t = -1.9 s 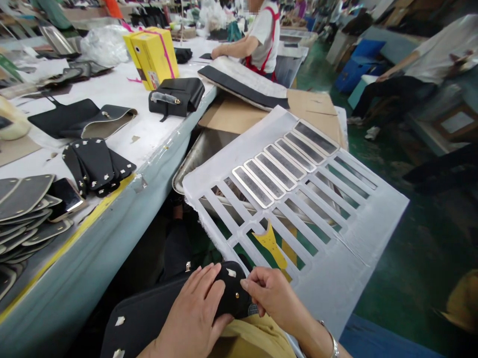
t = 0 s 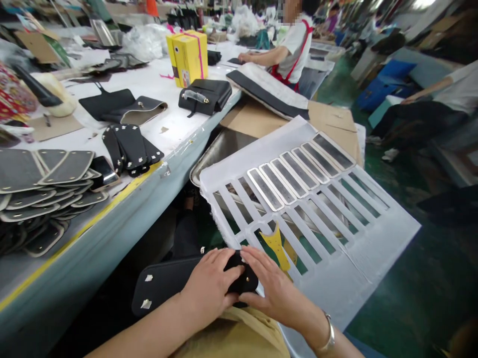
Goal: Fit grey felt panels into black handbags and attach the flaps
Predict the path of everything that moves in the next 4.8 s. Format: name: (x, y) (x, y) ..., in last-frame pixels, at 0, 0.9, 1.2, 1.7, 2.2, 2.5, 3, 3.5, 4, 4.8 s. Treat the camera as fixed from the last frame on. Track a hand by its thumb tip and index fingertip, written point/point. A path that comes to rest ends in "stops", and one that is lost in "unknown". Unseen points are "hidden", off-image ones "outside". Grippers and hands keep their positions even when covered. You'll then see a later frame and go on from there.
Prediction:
black handbag with studded base: (193, 284) (197, 288) (198, 282) (183, 281) (179, 283) (171, 283) (182, 280) (179, 281) (180, 282) (176, 280)
left hand: (234, 294)/(242, 270) (205, 302)/(212, 275) (179, 288)/(177, 261) (139, 284)/(125, 307) (143, 286)/(129, 320) (174, 288)/(145, 319) (141, 283)/(119, 306) (134, 285)/(119, 306) (131, 287)/(121, 306) (115, 279)/(115, 293)
right hand: (246, 289)/(243, 252) (243, 292)/(233, 255) (234, 291)/(226, 251) (212, 296)/(205, 253) (212, 299)/(208, 254) (214, 293)/(210, 255) (212, 295)/(210, 252) (212, 291)/(205, 254) (185, 296)/(182, 260) (149, 301)/(145, 266)

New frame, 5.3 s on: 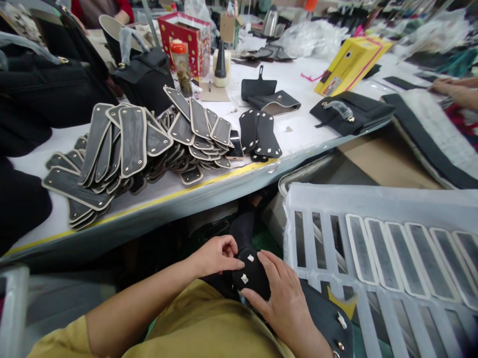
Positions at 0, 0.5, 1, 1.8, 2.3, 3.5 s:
black handbag with studded base: (291, 303) (294, 299) (293, 302) (294, 307) (298, 322) (293, 315)
left hand: (245, 265)/(236, 254) (243, 265)/(238, 257) (244, 264)/(247, 251) (287, 327)/(293, 302) (281, 347)/(290, 309) (252, 268)/(251, 252)
right hand: (249, 287)/(258, 256) (250, 292)/(252, 268) (263, 306)/(263, 276) (296, 338)/(303, 303) outside/(311, 330) (360, 340)/(345, 317)

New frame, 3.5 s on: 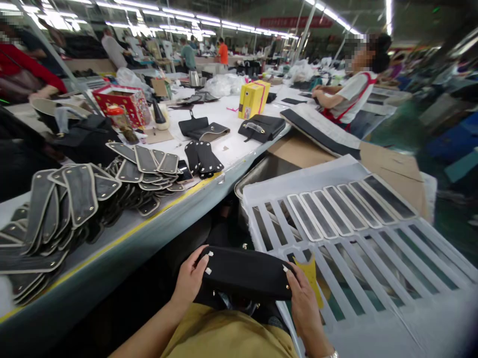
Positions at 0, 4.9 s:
black handbag with studded base: (246, 276) (265, 283)
left hand: (207, 254)/(209, 246) (255, 287)/(277, 245)
right hand: (289, 270)/(284, 263) (275, 277)/(267, 268)

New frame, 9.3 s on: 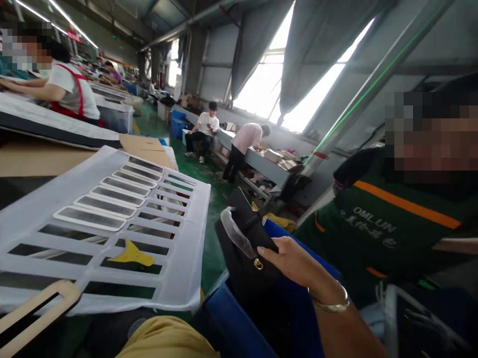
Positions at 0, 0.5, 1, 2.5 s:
black handbag with studded base: (245, 249) (248, 303) hidden hidden
slotted wooden frame: (31, 316) (31, 316) (31, 316) (32, 296)
right hand: (257, 249)/(261, 261) (248, 275)/(249, 280) outside outside

